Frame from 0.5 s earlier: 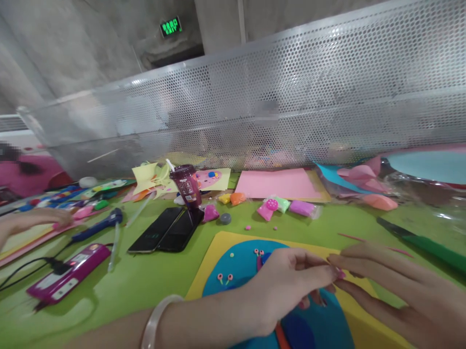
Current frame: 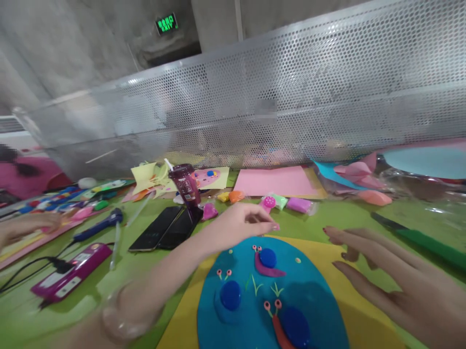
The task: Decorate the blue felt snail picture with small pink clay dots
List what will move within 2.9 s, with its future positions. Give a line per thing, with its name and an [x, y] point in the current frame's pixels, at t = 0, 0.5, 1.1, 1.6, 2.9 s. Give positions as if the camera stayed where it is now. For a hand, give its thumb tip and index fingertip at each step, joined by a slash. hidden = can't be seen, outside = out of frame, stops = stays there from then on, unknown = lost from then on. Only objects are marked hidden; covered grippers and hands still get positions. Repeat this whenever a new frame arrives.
small pink clay dot: [276, 227] [248, 269] [251, 272] stops
left hand: [280, 231]/[276, 232] [254, 267]/[250, 274] stops
right hand: [345, 267]/[325, 233] [340, 274]/[319, 242] [346, 282]/[318, 250] [350, 287]/[318, 254] [350, 291]/[318, 257]

